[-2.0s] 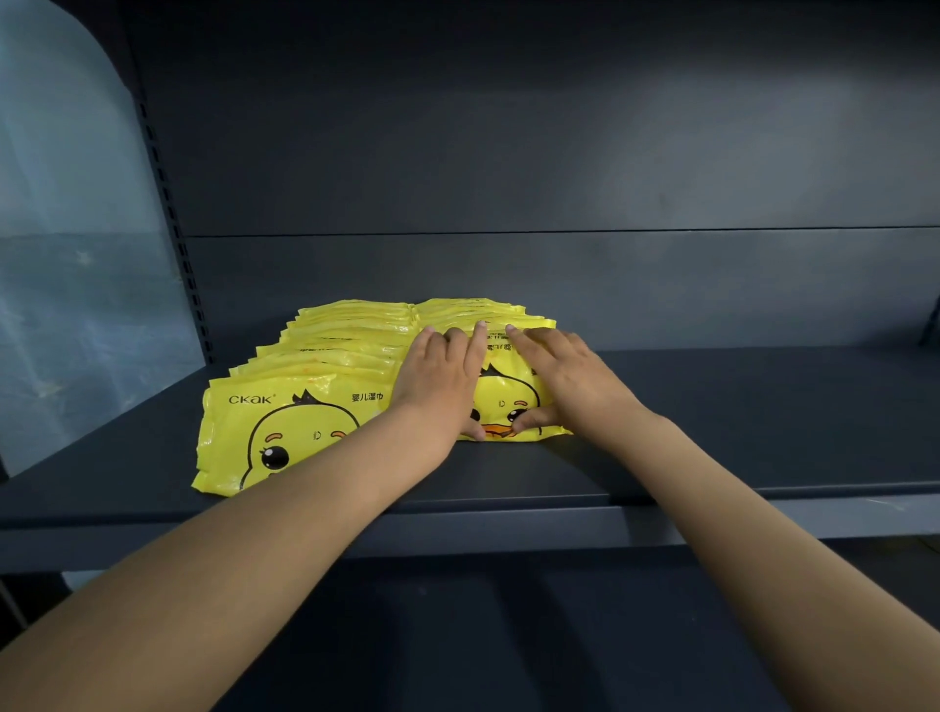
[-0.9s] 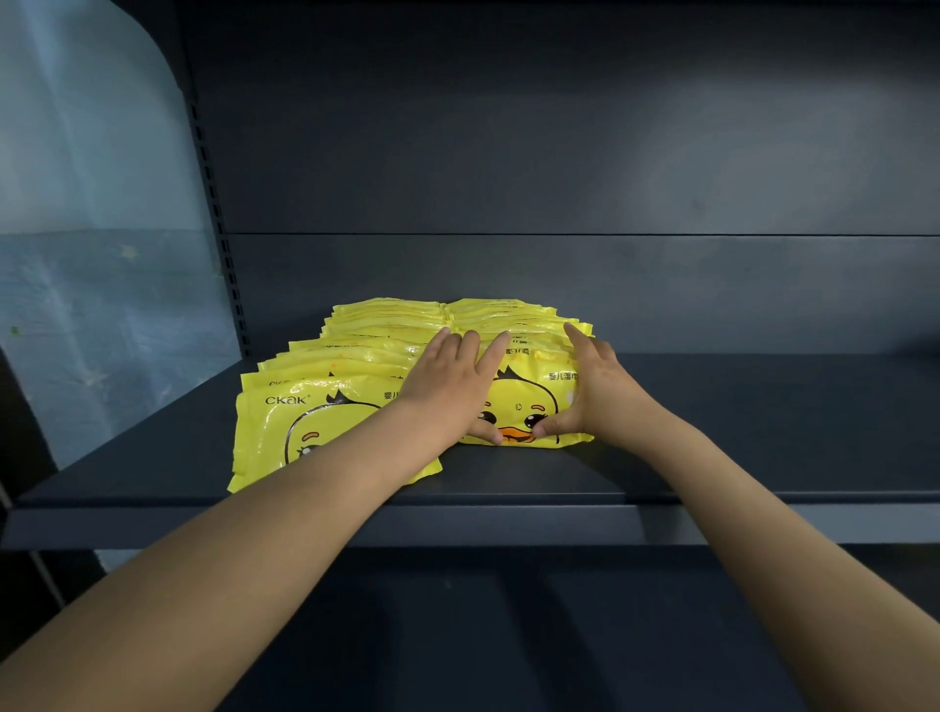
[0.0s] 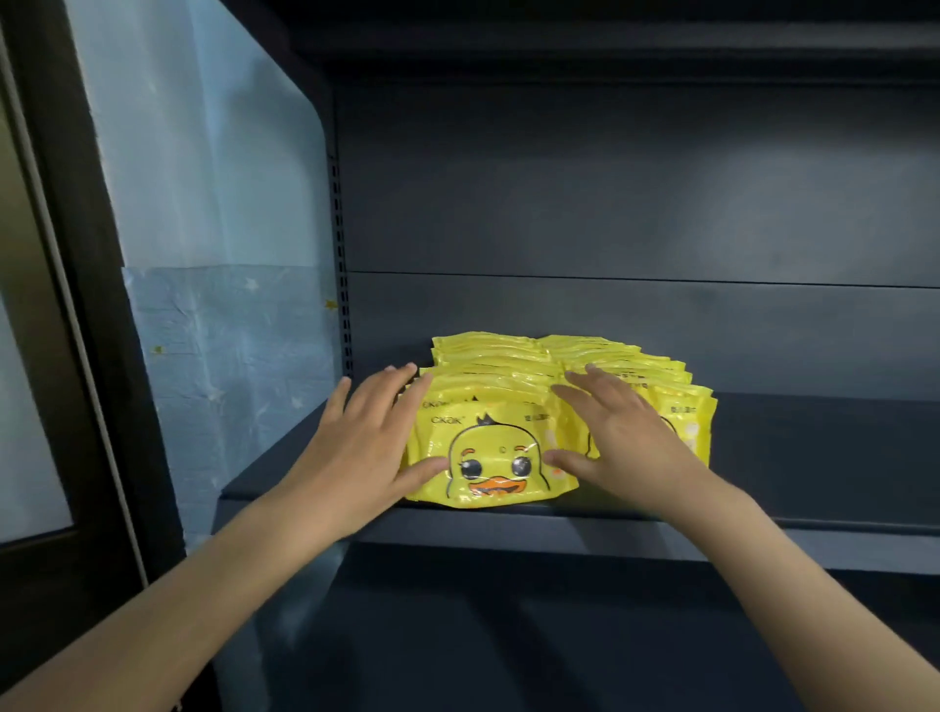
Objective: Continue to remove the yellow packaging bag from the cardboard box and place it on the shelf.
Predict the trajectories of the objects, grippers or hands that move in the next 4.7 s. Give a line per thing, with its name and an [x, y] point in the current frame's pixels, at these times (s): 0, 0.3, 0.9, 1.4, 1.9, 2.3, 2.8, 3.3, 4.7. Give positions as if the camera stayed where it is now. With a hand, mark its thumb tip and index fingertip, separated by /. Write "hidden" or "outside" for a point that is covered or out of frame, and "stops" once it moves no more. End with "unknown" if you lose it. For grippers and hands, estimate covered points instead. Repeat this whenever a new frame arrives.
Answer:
row of yellow duck wipes packs: [489, 443] [480, 443] [487, 423] [490, 425] [495, 428] [496, 428] [496, 432] [487, 431] [488, 426]
left hand: [454, 443]/[420, 383] [464, 495]/[450, 379] [469, 460]/[471, 363] [468, 465]/[473, 365] [472, 460]/[439, 346] [444, 337]/[450, 325] [492, 355]/[504, 343] [490, 345]/[496, 347] [492, 420]/[428, 360]
right hand: [536, 454]/[547, 374] [474, 487]/[495, 367] [478, 461]/[511, 381] [488, 465]/[519, 386] [494, 475]/[506, 366] [495, 470]/[516, 375] [493, 461]/[528, 392] [489, 464]/[497, 361] [486, 468]/[527, 395]

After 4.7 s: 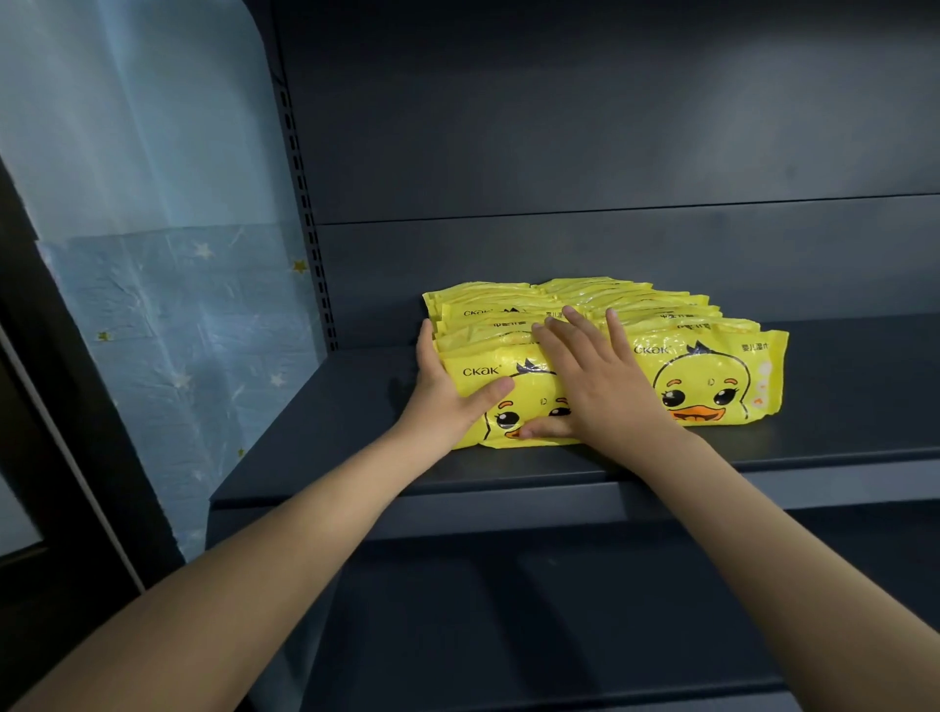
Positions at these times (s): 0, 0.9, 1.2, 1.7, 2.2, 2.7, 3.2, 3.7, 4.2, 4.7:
row of yellow duck wipes packs: [508, 386] [539, 387] [539, 387] [539, 387] [539, 387] [508, 392] [515, 390] [538, 396] stops
left hand: [514, 379]/[429, 317] [754, 391]/[673, 328] [725, 387]/[648, 335] [709, 396]/[643, 329] [478, 320]/[405, 300] [415, 314]/[461, 347] [432, 323]/[455, 364] [514, 319]/[490, 290] [664, 381]/[620, 335] outside
right hand: [512, 432]/[544, 347] [725, 258]/[689, 291] [686, 268]/[642, 306] [707, 271]/[676, 293] [633, 311]/[630, 286] [511, 410]/[546, 309] [520, 413]/[554, 314] [621, 337]/[630, 297] [850, 361]/[825, 321] outside

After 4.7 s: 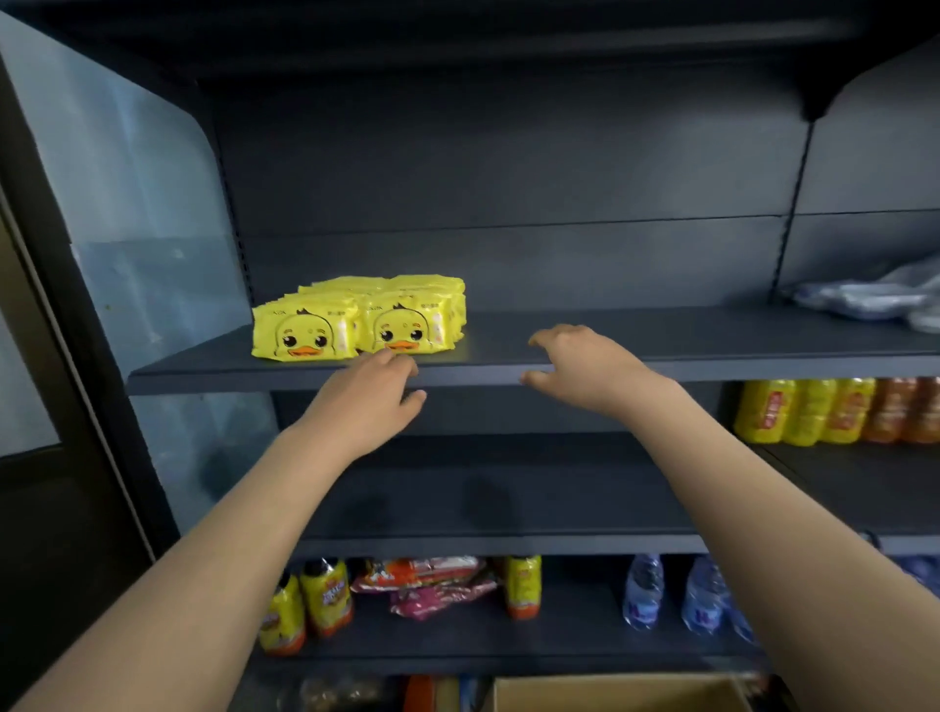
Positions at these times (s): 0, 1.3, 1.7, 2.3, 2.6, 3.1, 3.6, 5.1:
yellow duck wipes packs: hidden outside outside outside outside outside outside [477, 412]
yellow duck wipes packs: hidden outside outside outside outside outside outside [616, 398]
left hand: [425, 383]/[419, 360] outside outside outside outside outside outside [479, 379]/[481, 373]
right hand: [521, 368]/[535, 344] outside outside outside outside outside outside [619, 384]/[619, 380]

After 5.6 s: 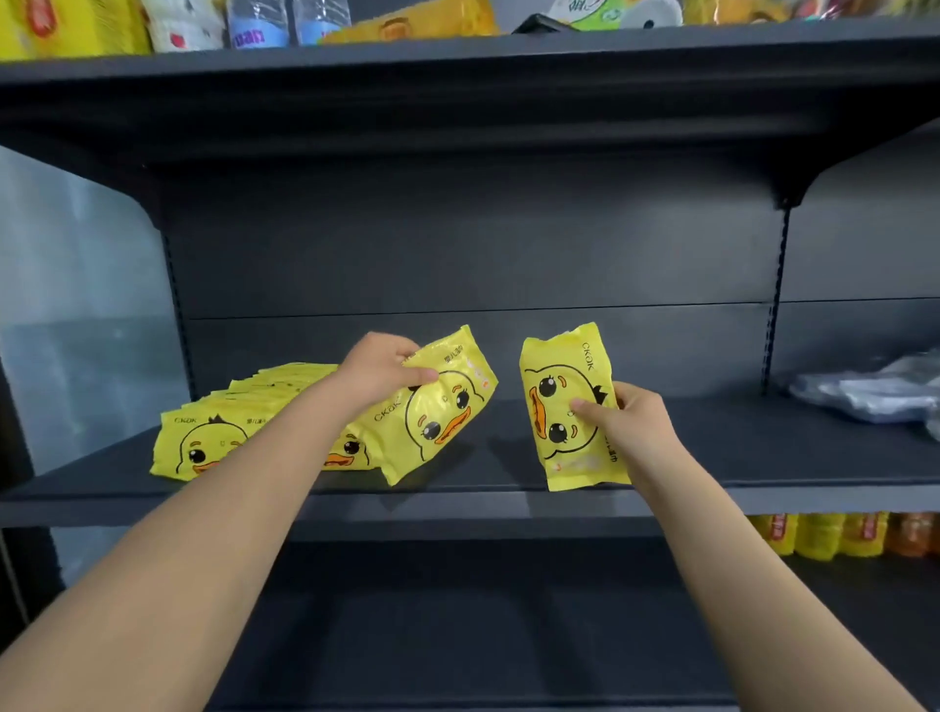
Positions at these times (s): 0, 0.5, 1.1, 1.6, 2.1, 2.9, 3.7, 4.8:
yellow duck wipes packs: [430, 405] [455, 353] [453, 386] [450, 385] [437, 383] hidden hidden hidden
yellow duck wipes packs: [571, 408] [530, 360] [501, 377] [502, 381] [485, 387] [458, 384] [464, 389] [464, 389]
left hand: [443, 372]/[429, 356] [471, 338]/[471, 329] [467, 373]/[471, 367] [459, 373]/[462, 367] [444, 352]/[447, 348] [418, 355]/[417, 356] [417, 355]/[411, 342] outside
right hand: [572, 398]/[573, 394] [521, 351]/[524, 347] [496, 373]/[497, 369] [496, 377]/[495, 369] [476, 386]/[478, 373] [454, 395]/[457, 355] [513, 394]/[528, 373] outside

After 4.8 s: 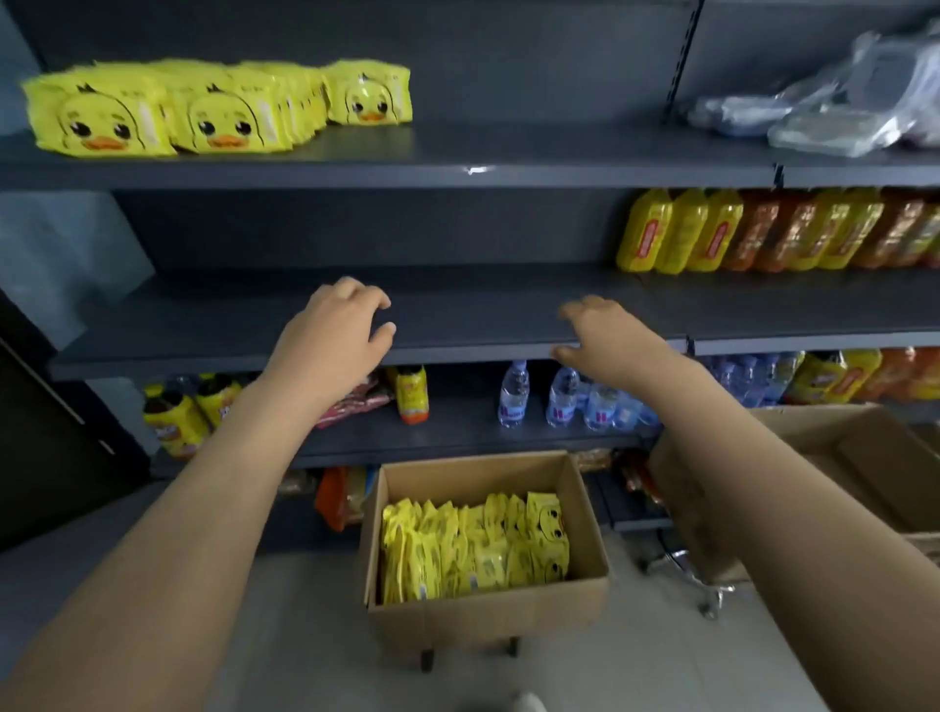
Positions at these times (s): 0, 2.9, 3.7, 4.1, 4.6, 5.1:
yellow duck wipes packs: hidden [505, 505] [448, 441] [421, 315] [336, 91] [344, 28]
yellow duck wipes packs: hidden [548, 553] [547, 443] [556, 309] [515, 115] [438, 54]
left hand: [390, 313]/[384, 289] [509, 499]/[503, 499] [439, 422]/[429, 420] [413, 277]/[401, 268] [341, 51]/[323, 23] [354, 4]/outside
right hand: [551, 344]/[564, 313] [545, 544]/[551, 553] [555, 438]/[555, 433] [572, 291]/[565, 292] [529, 96]/[530, 112] [450, 36]/[448, 48]

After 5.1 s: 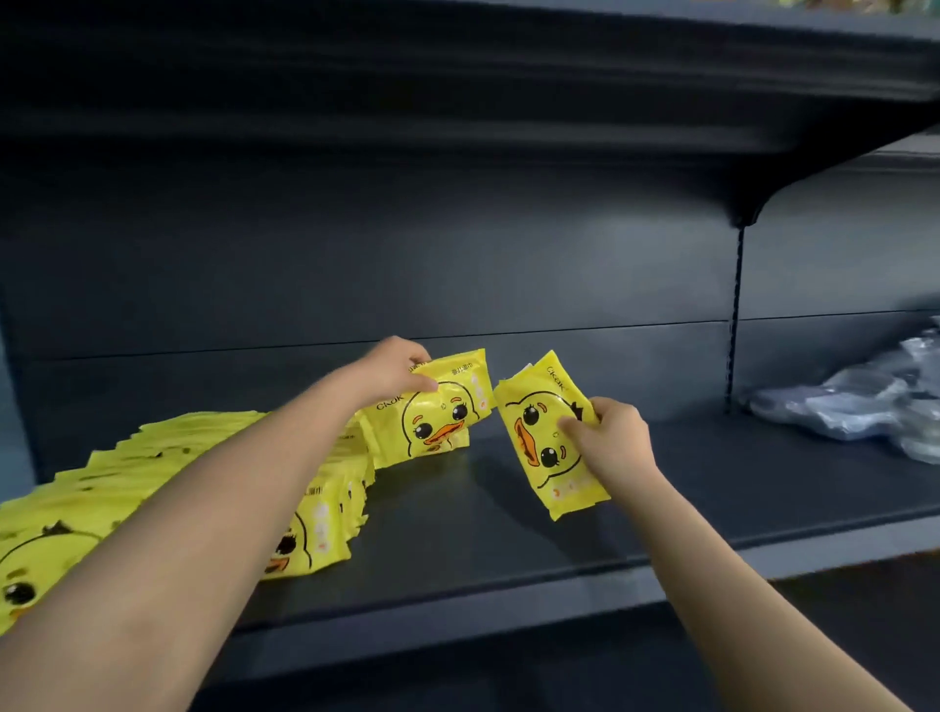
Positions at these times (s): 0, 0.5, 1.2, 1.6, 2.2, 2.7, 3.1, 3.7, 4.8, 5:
yellow duck wipes packs: [430, 410] [431, 435] [420, 435] [378, 423] hidden hidden hidden hidden hidden hidden
yellow duck wipes packs: [552, 435] [515, 414] [497, 412] [430, 437] [422, 437] [424, 438] [424, 438] [424, 438] hidden hidden
left hand: [441, 384]/[435, 368] [441, 420]/[440, 402] [420, 414]/[414, 398] [362, 383]/[350, 390] [355, 389]/[344, 398] [388, 397]/[368, 400] [495, 535]/[460, 528] outside outside outside
right hand: [565, 416]/[563, 427] [525, 399]/[523, 404] [501, 397]/[497, 395] [427, 422]/[422, 406] [416, 438]/[416, 390] [478, 414]/[481, 391] [615, 517]/[612, 486] outside outside outside

